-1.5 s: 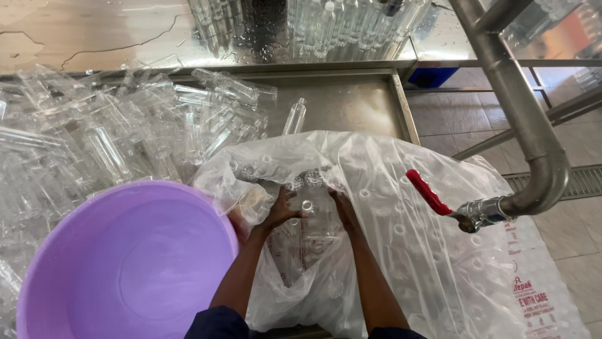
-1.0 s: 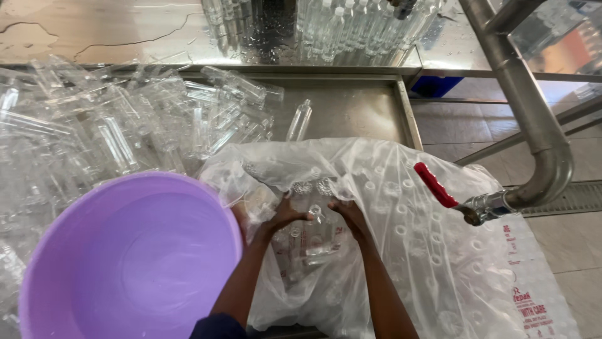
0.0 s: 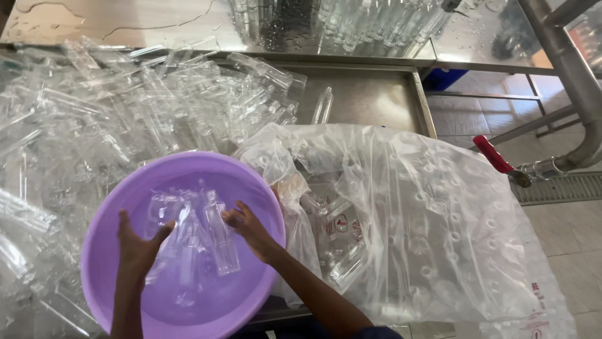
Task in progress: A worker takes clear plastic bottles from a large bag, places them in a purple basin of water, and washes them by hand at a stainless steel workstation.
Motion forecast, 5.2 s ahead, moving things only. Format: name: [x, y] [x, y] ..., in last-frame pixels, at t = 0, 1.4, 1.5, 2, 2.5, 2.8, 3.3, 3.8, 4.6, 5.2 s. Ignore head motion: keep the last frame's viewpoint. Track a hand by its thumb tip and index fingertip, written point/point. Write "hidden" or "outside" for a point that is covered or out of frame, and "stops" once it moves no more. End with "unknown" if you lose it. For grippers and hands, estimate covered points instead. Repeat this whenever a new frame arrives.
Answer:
large translucent plastic bag: [404, 231] [409, 196] [411, 200] [408, 215] [402, 223] [400, 219] [407, 214] [404, 206] [401, 217] [401, 217]
left hand: [174, 224]/[130, 206] [297, 194]/[301, 193] [317, 200]/[322, 202] [283, 201]/[291, 206] [246, 174]/[247, 172] [289, 222]/[253, 190] [308, 221]/[299, 209] [298, 270]/[279, 262] [315, 252]/[308, 242] [307, 229]/[292, 220]
right hand: [229, 214]/[238, 204] [309, 178]/[314, 139] [328, 173]/[333, 142] [340, 238]/[340, 212] [382, 230]/[392, 204] [354, 226]/[356, 197] [320, 199]/[309, 177] [281, 211]/[272, 202] [322, 212]/[332, 222] [299, 219]/[319, 206]

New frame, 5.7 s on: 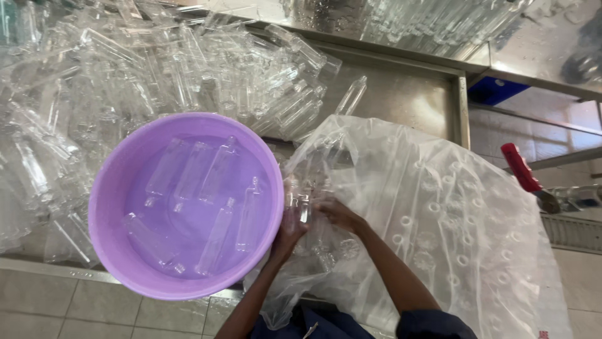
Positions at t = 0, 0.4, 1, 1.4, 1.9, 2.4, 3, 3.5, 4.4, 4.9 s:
bunch of clear plastic bottles: [307, 202] [322, 198] [209, 197] [190, 196] [190, 196] [190, 196] hidden hidden hidden hidden
bunch of clear plastic bottles: hidden hidden hidden [327, 256] [331, 246] [334, 252] [215, 224] [202, 211] stops
left hand: [306, 227]/[292, 213] [329, 235]/[284, 204] [202, 208]/[151, 181] [307, 267]/[314, 242] [319, 274]/[324, 246] [325, 271]/[327, 237] [202, 243]/[173, 214] [177, 264]/[154, 244] [319, 227]/[301, 227] [320, 212]/[307, 197]
right hand: [310, 203]/[321, 198] [335, 213]/[338, 175] [247, 214]/[271, 180] [334, 249]/[362, 231] [332, 268]/[340, 234] [338, 273]/[356, 241] [225, 268]/[245, 223] [294, 204]/[300, 190] [338, 231]/[336, 215] [337, 179]/[349, 148]

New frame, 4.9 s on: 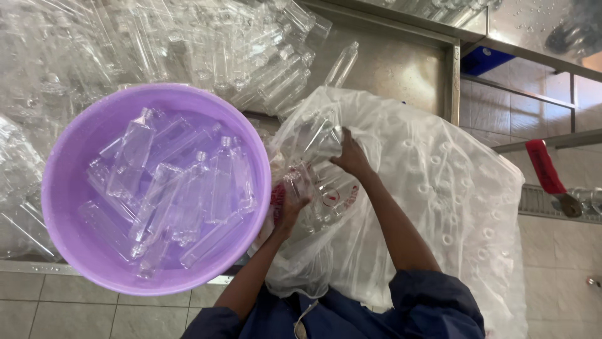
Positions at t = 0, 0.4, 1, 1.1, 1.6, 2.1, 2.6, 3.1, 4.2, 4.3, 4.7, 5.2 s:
clear plastic bottle: [320, 139] [318, 141] [374, 175] [377, 190] [317, 206] [234, 153] [202, 152] stops
clear plastic bottle: hidden hidden hidden hidden [288, 200] [99, 190] [89, 196] stops
clear plastic bottle: hidden hidden hidden hidden hidden hidden hidden [289, 200] [103, 208] [97, 209] [112, 204] [112, 204]
clear plastic bottle: hidden hidden hidden hidden hidden hidden hidden [307, 199] [233, 261] [224, 266] [238, 270] [214, 257]
left hand: [314, 196]/[299, 180] [319, 189]/[301, 177] [344, 199]/[329, 152] [355, 207]/[354, 157] [281, 226]/[279, 188] [115, 206]/[70, 190] [155, 227]/[146, 212] [304, 220]/[297, 211] [87, 241]/[98, 223] [74, 241]/[88, 220] [51, 228]/[53, 202] [117, 196]/[74, 180]
right hand: [330, 160]/[344, 127] [302, 131]/[312, 111] [354, 173]/[372, 150] [361, 188]/[376, 163] [313, 200]/[302, 169] [209, 171]/[231, 159] [300, 186]/[319, 172] [300, 214]/[310, 199] [219, 318]/[252, 275] [216, 326]/[240, 285] [238, 294]/[256, 277] [210, 266]/[217, 251]

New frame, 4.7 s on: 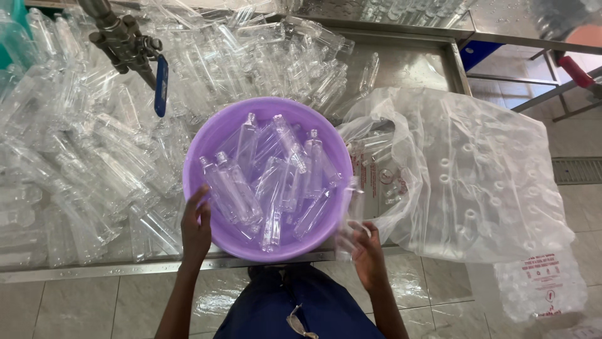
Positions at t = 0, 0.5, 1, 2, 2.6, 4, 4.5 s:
clear plastic bottle: [349, 218] [323, 217] hidden hidden hidden hidden hidden
bunch of clear plastic bottles: hidden hidden [235, 186] [216, 213] [303, 241] [269, 203] [267, 186]
bunch of clear plastic bottles: hidden hidden [312, 200] [317, 218] [361, 178] [302, 187] [297, 182]
left hand: [207, 204]/[205, 185] [241, 179]/[199, 177] [251, 177]/[205, 175] [202, 202]/[216, 198] [316, 218]/[299, 224] [289, 193]/[253, 188] [280, 179]/[263, 179]
right hand: [357, 233]/[362, 224] [325, 221]/[320, 216] [305, 177]/[328, 184] [326, 205]/[321, 205] [344, 217]/[328, 189] [284, 199]/[302, 188] [285, 197]/[298, 186]

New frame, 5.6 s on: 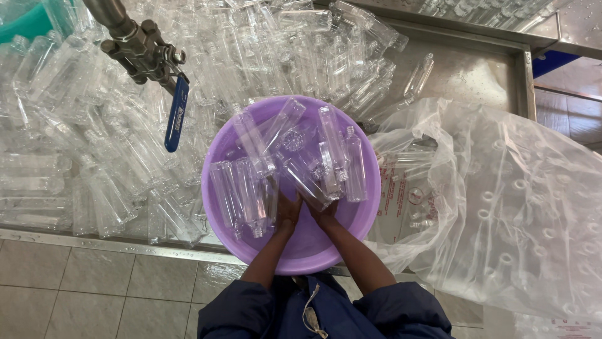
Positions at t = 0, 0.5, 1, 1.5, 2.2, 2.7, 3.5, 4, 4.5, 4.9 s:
bunch of clear plastic bottles: [290, 193] [290, 192] [289, 193] [289, 193] [289, 193] [293, 213] [278, 253] [275, 254] [266, 271] [263, 233]
bunch of clear plastic bottles: [320, 188] [318, 189] [317, 190] [317, 190] [316, 190] [308, 210] [309, 258] [307, 257] [298, 277] [288, 243]
left hand: [304, 187]/[276, 175] [304, 191]/[274, 177] [304, 187]/[275, 176] [303, 188]/[275, 177] [305, 187]/[276, 176] [303, 196]/[276, 193] [279, 254]/[257, 229] [271, 202]/[267, 188] [258, 204]/[269, 196] [257, 218]/[247, 212]
right hand: [302, 199]/[314, 190] [301, 197]/[310, 189] [300, 197]/[307, 191] [300, 195]/[305, 191] [299, 192]/[300, 191] [301, 192]/[301, 195] [305, 259]/[317, 237] [301, 204]/[298, 201] [295, 221]/[293, 215] [291, 227]/[282, 224]

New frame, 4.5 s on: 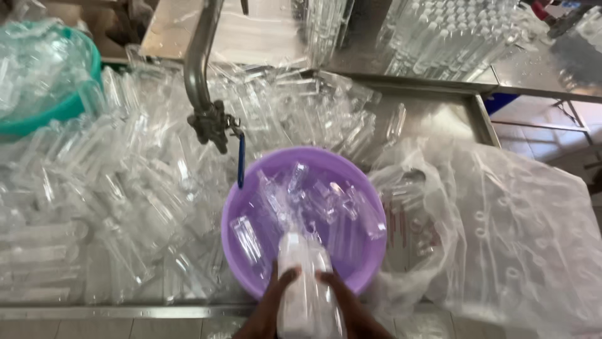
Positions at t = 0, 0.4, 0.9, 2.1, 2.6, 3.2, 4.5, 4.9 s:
bunch of clear plastic bottles: [294, 281] [281, 251] [274, 257] [270, 222] [285, 159] [285, 92] hidden hidden
bunch of clear plastic bottles: [322, 287] [307, 258] [301, 266] [352, 226] [335, 151] [321, 89] hidden hidden
clear plastic bottle: hidden hidden hidden hidden hidden [362, 189] [353, 224] [338, 239]
left hand: [282, 218]/[286, 213] [276, 236]/[262, 235] [254, 261]/[261, 241] [272, 247]/[257, 210] [270, 138]/[271, 140] [277, 116]/[265, 106] [327, 233]/[320, 217] [330, 220]/[329, 214]
right hand: [313, 233]/[308, 230] [308, 241]/[298, 240] [305, 251]/[294, 249] [355, 220]/[342, 219] [341, 122]/[331, 115] [335, 143]/[331, 132] [346, 228]/[359, 223] [334, 235]/[348, 237]

